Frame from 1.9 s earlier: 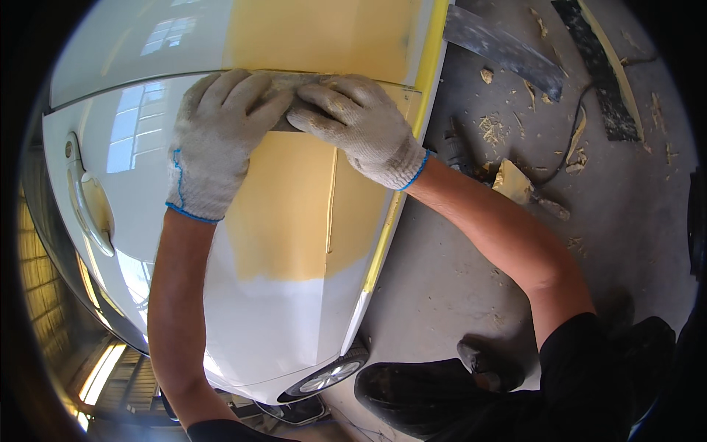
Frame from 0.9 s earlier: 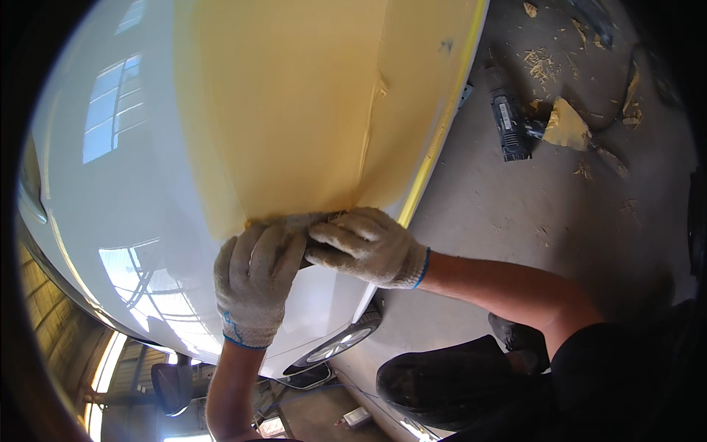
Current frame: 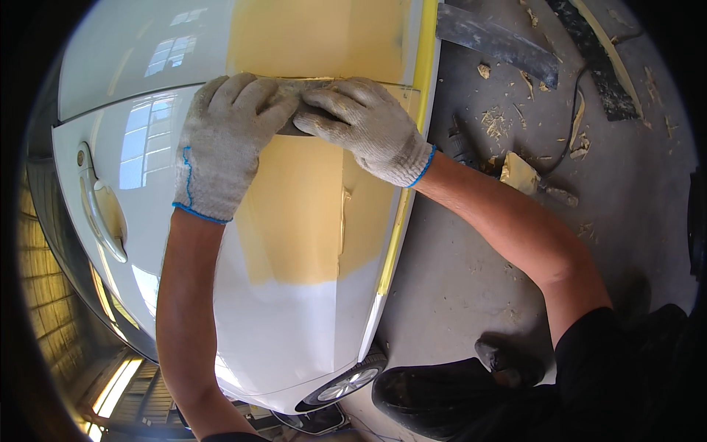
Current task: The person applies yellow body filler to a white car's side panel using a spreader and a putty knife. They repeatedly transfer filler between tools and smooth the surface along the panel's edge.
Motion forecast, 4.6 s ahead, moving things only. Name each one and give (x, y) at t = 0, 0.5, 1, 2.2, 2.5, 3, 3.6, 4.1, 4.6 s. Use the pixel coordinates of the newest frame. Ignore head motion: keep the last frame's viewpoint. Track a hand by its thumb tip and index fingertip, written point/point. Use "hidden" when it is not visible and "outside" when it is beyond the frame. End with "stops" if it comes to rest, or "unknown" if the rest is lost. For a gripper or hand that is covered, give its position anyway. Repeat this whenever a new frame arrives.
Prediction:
flat rectangular metal spreader: (296, 106) (293, 127) (305, 252) (420, 281) (393, 276) (425, 280) (402, 294) (393, 293) (421, 267)
left hand: (271, 122)/(287, 96) (274, 144)/(282, 119) (292, 268)/(299, 251) (406, 292)/(419, 278) (373, 293)/(384, 273) (409, 301)/(419, 279) (386, 315)/(395, 291) (375, 311)/(387, 290) (406, 281)/(416, 269)
right hand: (333, 130)/(301, 121) (326, 146)/(302, 141) (323, 272)/(311, 267) (448, 276)/(426, 275) (422, 270)/(398, 268) (443, 269)/(427, 272) (424, 284)/(404, 286) (419, 283)/(399, 285) (444, 266)/(431, 261)

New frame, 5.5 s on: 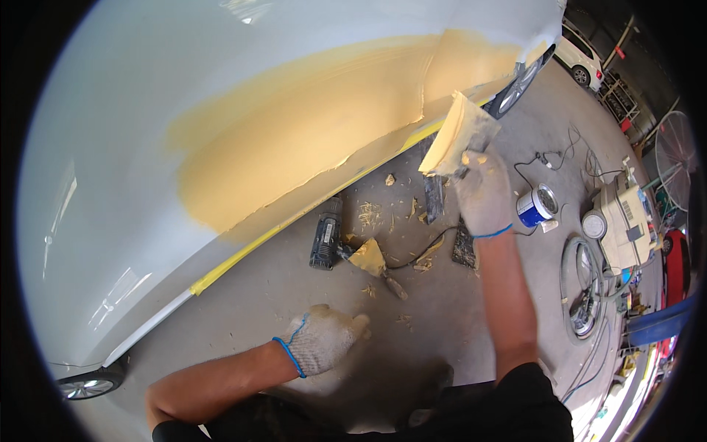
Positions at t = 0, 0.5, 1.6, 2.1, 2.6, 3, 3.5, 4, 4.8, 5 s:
flat rectangular metal spreader: (460, 135) (479, 169) (430, 142) (413, 137) (419, 92) (420, 93) (416, 89) (421, 86) (426, 90) (420, 85)
left hand: (349, 341)/(352, 331) (389, 287)/(388, 265) (411, 172)/(447, 114) (396, 118)/(423, 125) (407, 83)/(423, 85) (408, 78)/(424, 84) (410, 77)/(423, 78) (414, 83)/(429, 76) (421, 79)/(435, 75) (412, 78)/(429, 73)
right hand: (466, 158)/(465, 134) (490, 181)/(481, 164) (450, 166)/(453, 146) (406, 176)/(414, 147) (400, 126)/(416, 104) (401, 124)/(417, 105) (394, 121)/(410, 101) (399, 118)/(414, 99) (404, 122)/(422, 102) (398, 118)/(415, 97)

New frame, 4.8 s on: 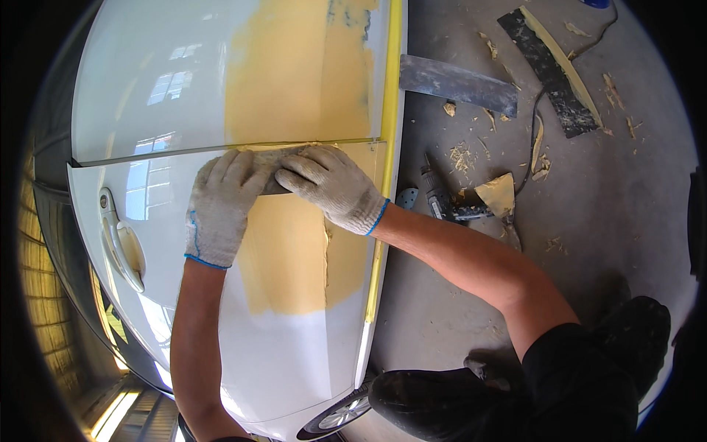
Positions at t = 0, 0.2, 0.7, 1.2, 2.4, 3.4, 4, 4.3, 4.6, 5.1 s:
flat rectangular metal spreader: (275, 169) (272, 170) (275, 173) (274, 170) (308, 327) (268, 163) (281, 236) (297, 297) (301, 327) (274, 171)
left hand: (258, 187)/(259, 165) (259, 190)/(260, 164) (262, 191)/(265, 164) (256, 187)/(263, 161) (295, 341)/(300, 328) (247, 174)/(261, 151) (261, 250)/(274, 228) (282, 312)/(287, 295) (285, 339)/(290, 323) (252, 184)/(262, 164)
right hand: (304, 189)/(285, 175) (301, 189)/(282, 176) (306, 190)/(286, 177) (301, 186)/(286, 174) (328, 335)/(311, 330) (297, 182)/(277, 173) (305, 252)/(289, 247) (312, 310)/(299, 307) (320, 335)/(303, 331) (298, 187)/(281, 181)

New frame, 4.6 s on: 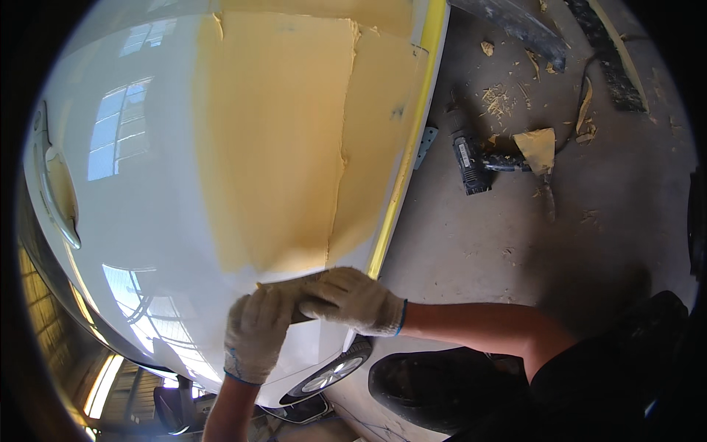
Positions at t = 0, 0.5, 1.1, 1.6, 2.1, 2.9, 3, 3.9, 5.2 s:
flat rectangular metal spreader: (298, 296) (281, 45) (284, 44) (278, 178) (293, 277) (607, 156) (622, 136) (502, 129) (604, 58)
triangular putty knife with handle: (538, 154) (538, 154) (538, 154) (538, 154) (538, 154) (538, 154) (541, 149) (492, 106) (508, 113)
left hand: (277, 312)/(283, 292) (240, 65)/(262, 32) (253, 62)/(275, 27) (243, 202)/(262, 170) (271, 296)/(282, 276) (545, 189)/(534, 173) (559, 179)/(538, 168) (543, 173)/(534, 160) (556, 190)/(543, 164)
right hand: (324, 305)/(302, 302) (318, 76)/(292, 60) (315, 79)/(294, 63) (299, 201)/(287, 196) (311, 293)/(298, 290) (625, 154)/(618, 147) (641, 127)/(632, 118) (551, 186)/(478, 124) unknown

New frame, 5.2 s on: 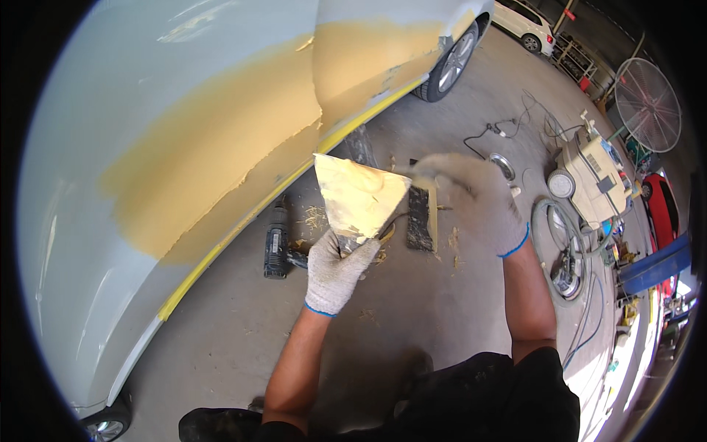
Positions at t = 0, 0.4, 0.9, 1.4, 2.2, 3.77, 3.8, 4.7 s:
flat rectangular metal spreader: (429, 177) (419, 197) (421, 187) (369, 146) (370, 185) (326, 130) (325, 131) (256, 243)
triangular putty knife with handle: (357, 203) (347, 211) (395, 215) (251, 239) (312, 225) (170, 304) (169, 306) (190, 279)
left hand: (374, 246)/(366, 234) (371, 254)/(366, 237) (392, 260)/(385, 243) (265, 282)/(258, 267) (316, 261)/(307, 250) (207, 331)/(195, 341) (206, 332)/(194, 341) (210, 306)/(197, 300)
right hand: (448, 178)/(428, 158) (444, 186)/(424, 150) (424, 221)/(401, 171) (386, 157)/(388, 143) (393, 205)/(383, 187) (322, 144)/(328, 123) (322, 144)/(327, 123) (287, 259)/(271, 239)

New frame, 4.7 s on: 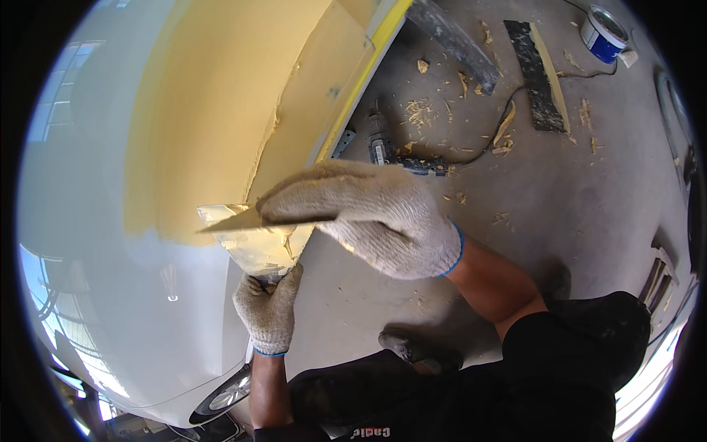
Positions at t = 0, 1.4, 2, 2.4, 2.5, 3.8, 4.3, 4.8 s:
flat rectangular metal spreader: (260, 221) (269, 208) (303, 201) (365, 22) (349, 25) (329, 52) (270, 228) (353, 77)
triangular putty knife with handle: (263, 249) (188, 300) (191, 279) (206, 284) (209, 286) (217, 282) (242, 257) (201, 280)
left hand: (295, 267)/(282, 263) (231, 301)/(237, 317) (241, 289)/(248, 305) (249, 295)/(256, 310) (249, 299)/(256, 313) (256, 297)/(259, 308) (279, 284)/(274, 287) (248, 293)/(253, 304)
right hand: (323, 219)/(278, 207) (272, 234)/(260, 224) (305, 211)/(282, 193) (374, 31)/(367, 5) (356, 42)/(346, 16) (347, 69)/(332, 46) (319, 241)/(288, 236) (354, 91)/(351, 64)

